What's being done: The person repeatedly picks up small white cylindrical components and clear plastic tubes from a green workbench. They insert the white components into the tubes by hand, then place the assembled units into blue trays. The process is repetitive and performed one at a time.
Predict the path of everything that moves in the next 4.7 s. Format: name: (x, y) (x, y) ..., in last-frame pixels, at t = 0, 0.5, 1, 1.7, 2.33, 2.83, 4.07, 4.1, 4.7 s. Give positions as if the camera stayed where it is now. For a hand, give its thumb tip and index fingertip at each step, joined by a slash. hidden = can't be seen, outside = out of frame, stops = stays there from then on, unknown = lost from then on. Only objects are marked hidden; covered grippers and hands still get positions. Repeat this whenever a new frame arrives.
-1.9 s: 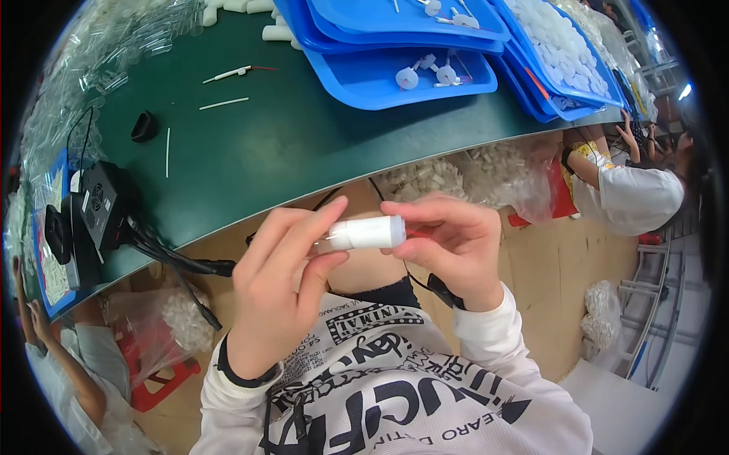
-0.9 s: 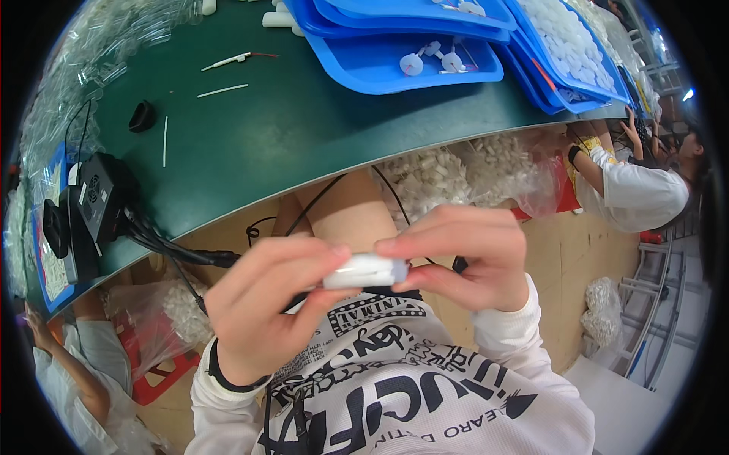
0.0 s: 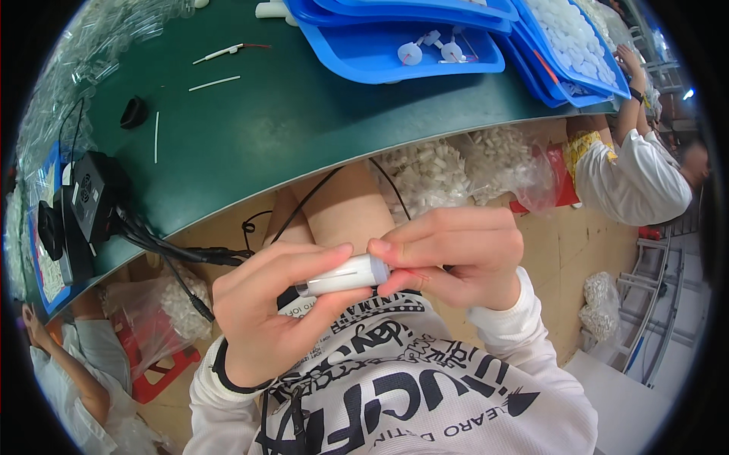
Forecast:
capped white cylinder in clear tube: (345, 275) (351, 269) (354, 275) (317, 212) (325, 214) (329, 216) (322, 206) stops
left hand: (355, 289)/(341, 250) (357, 276)/(343, 244) (356, 283)/(353, 253) (302, 208)/(326, 203) (305, 210)/(331, 198) (307, 208)/(344, 199) (301, 197)/(328, 199) (300, 195)/(327, 200) (308, 205)/(316, 203)
right hand: (387, 277)/(384, 250) (385, 282)/(380, 236) (382, 283)/(372, 254) (363, 200)/(349, 221) (323, 228)/(316, 234) (319, 225)/(331, 235) (321, 212)/(318, 248) (324, 208)/(319, 251) (325, 221)/(301, 230)

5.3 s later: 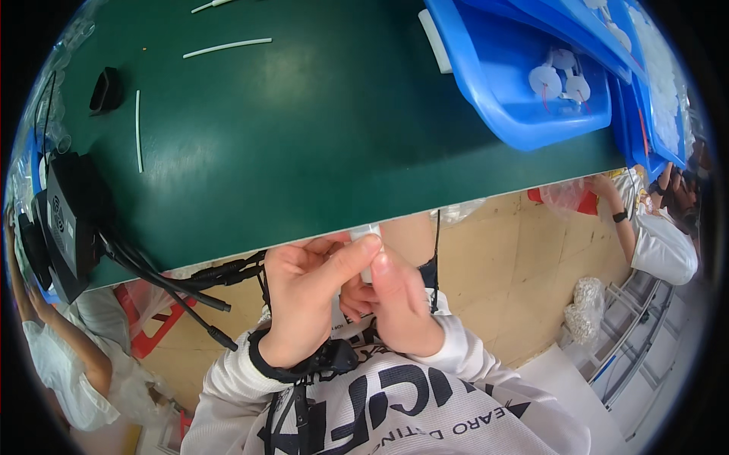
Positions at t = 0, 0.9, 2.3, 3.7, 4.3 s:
capped white cylinder in clear tube: (367, 245) (362, 225) (407, 287) hidden hidden
left hand: (361, 243)/(361, 236) (368, 232)/(350, 225) (377, 299)/(367, 300) unknown
right hand: (389, 250)/(348, 278) (373, 246)/(323, 224) (439, 295)/(445, 257) (576, 195)/(576, 185) outside

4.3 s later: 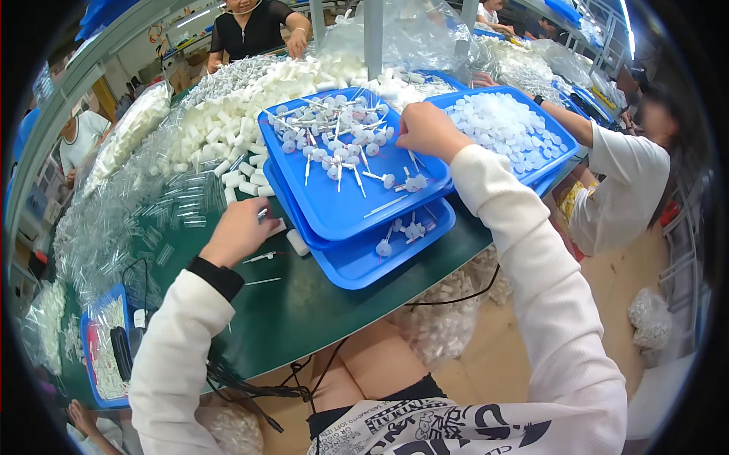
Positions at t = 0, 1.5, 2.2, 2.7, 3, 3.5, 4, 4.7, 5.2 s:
white cylinder: (275, 226) (377, 361) (368, 353) (346, 371) (347, 376) (362, 385) (358, 387) (366, 362) (364, 359)
clear plastic tube: (261, 214) hidden hidden (310, 379) (306, 386) (322, 406) (321, 405) (343, 372) (350, 367)
round cap with stem and red wire: (408, 148) (412, 296) (391, 326) (387, 355) (393, 360) (396, 371) (388, 379) (396, 343) (387, 345)
left hand: (276, 227)/(268, 215) (369, 366)/(363, 336) (369, 360)/(364, 337) (354, 378)/(337, 356) (356, 385)/(336, 362) (368, 392)/(347, 377) (356, 387)/(348, 375) (364, 375)/(353, 355) (366, 370)/(355, 352)
right hand: (403, 140)/(404, 131) (419, 302)/(426, 266) (390, 340)/(382, 313) (391, 367)/(381, 341) (396, 372)/(384, 347) (398, 395)/(388, 352) (380, 402)/(378, 363) (375, 359)/(369, 346) (371, 363)/(365, 348)

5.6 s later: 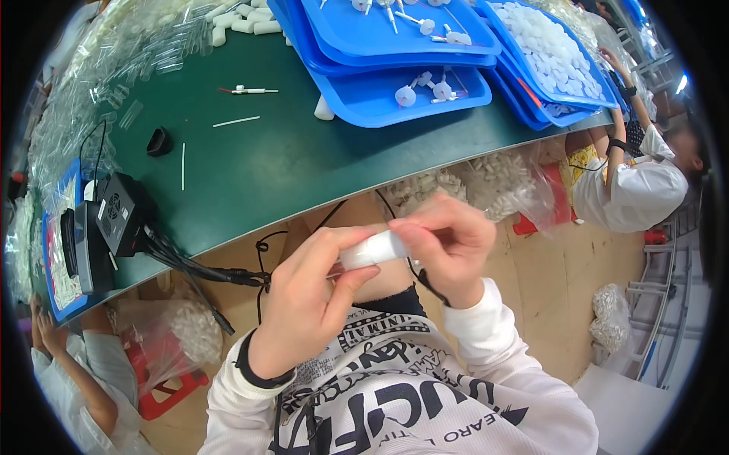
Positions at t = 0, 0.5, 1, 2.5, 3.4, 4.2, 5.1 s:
white cylinder: (370, 250) (357, 265) (351, 256) (325, 241) (312, 246) (317, 251) (326, 256)
clear plastic tube: (351, 258) (351, 267) (348, 259) (325, 242) (312, 248) (317, 252) (326, 257)
round cap with stem and red wire: (399, 242) (375, 259) (375, 240) (316, 230) (306, 225) (314, 230) (326, 235)
left hand: (371, 266)/(370, 233) (352, 271)/(359, 243) (369, 266)/(361, 242) (308, 237)/(330, 230) (302, 231)/(324, 237) (303, 233)/(324, 247) (323, 238)/(323, 243)
right hand: (392, 238)/(392, 227) (378, 270)/(375, 244) (386, 250)/(367, 230) (324, 252)/(321, 261) (326, 234)/(305, 276) (329, 239)/(311, 278) (343, 245)/(300, 253)

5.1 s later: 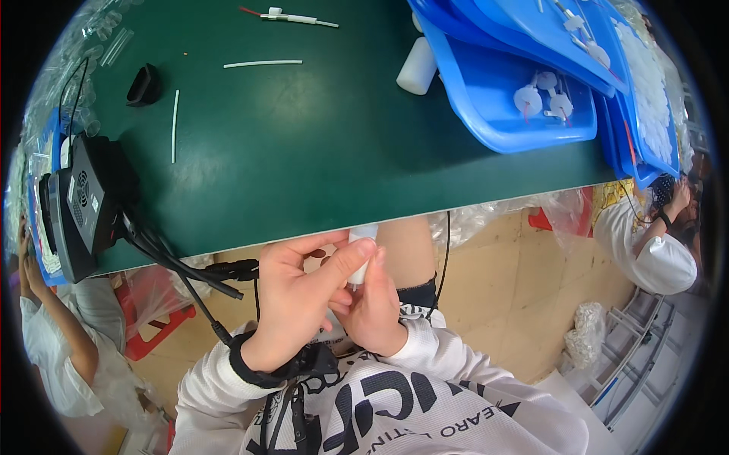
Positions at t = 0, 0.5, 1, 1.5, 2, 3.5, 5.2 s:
white cylinder: (360, 259) (380, 270) (435, 260) hidden hidden hidden hidden
clear plastic tube: (360, 260) (377, 270) (434, 261) hidden hidden hidden hidden
round cap with stem and red wire: (363, 232) (409, 255) (456, 253) hidden hidden hidden hidden
clear plastic tube: (116, 47) (116, 47) (116, 47) (116, 47) (125, 41) hidden (332, 311)
round cap with stem and red wire: hidden hidden (576, 22) (576, 22) (576, 22) (583, 21) (573, 284)
left hand: (363, 244)/(358, 242) (388, 280)/(377, 254) (422, 277)/(422, 268) (250, 445)/(239, 414) (129, 48)/(125, 39) unknown
right hand: (383, 247)/(325, 243) (397, 273)/(402, 227) (445, 262)/(455, 233) (463, 158)/(475, 149) (488, 195)/(489, 195) (550, 11)/(551, 3) (510, 257)/(558, 226)

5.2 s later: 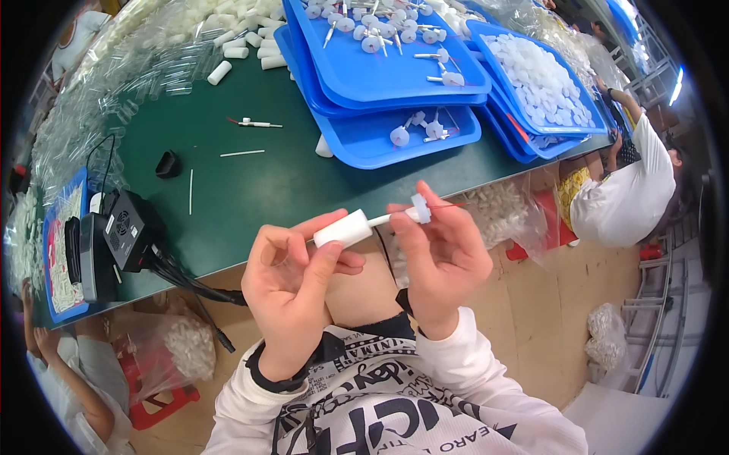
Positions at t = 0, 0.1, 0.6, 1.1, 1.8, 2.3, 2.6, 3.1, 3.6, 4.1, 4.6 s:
white cylinder: (343, 231) (346, 245) (353, 276) (392, 249) (375, 257) (361, 264) (369, 270) (363, 309) (357, 306) (349, 314) (354, 284)
clear plastic tube: (285, 268) (278, 268) (287, 294) (341, 274) (338, 277) (339, 276) (341, 287) (355, 312) (348, 312) (341, 318) (351, 287)
round cap with stem and red wire: (417, 209) (409, 216) (387, 270) (431, 236) (409, 241) (386, 252) (394, 256) (379, 304) (376, 295) (370, 307) (363, 277)
left hand: (328, 243)/(305, 254) (321, 245)/(300, 255) (337, 272)/(310, 278) (360, 282)/(352, 259) (370, 288)/(355, 259) (361, 287)/(352, 257) (356, 294)/(349, 262) (361, 319)/(362, 287) (359, 313)/(356, 282) (339, 318)/(354, 294) (343, 290)/(358, 285)
right hand: (398, 227)/(420, 195) (396, 237)/(408, 210) (382, 290)/(388, 254) (404, 248)/(408, 232) (387, 255)/(385, 238) (369, 271)/(362, 247) (397, 269)/(388, 239) (378, 318)/(376, 288) (379, 308)/(375, 274) (377, 312)/(373, 293) (366, 289)/(355, 259)

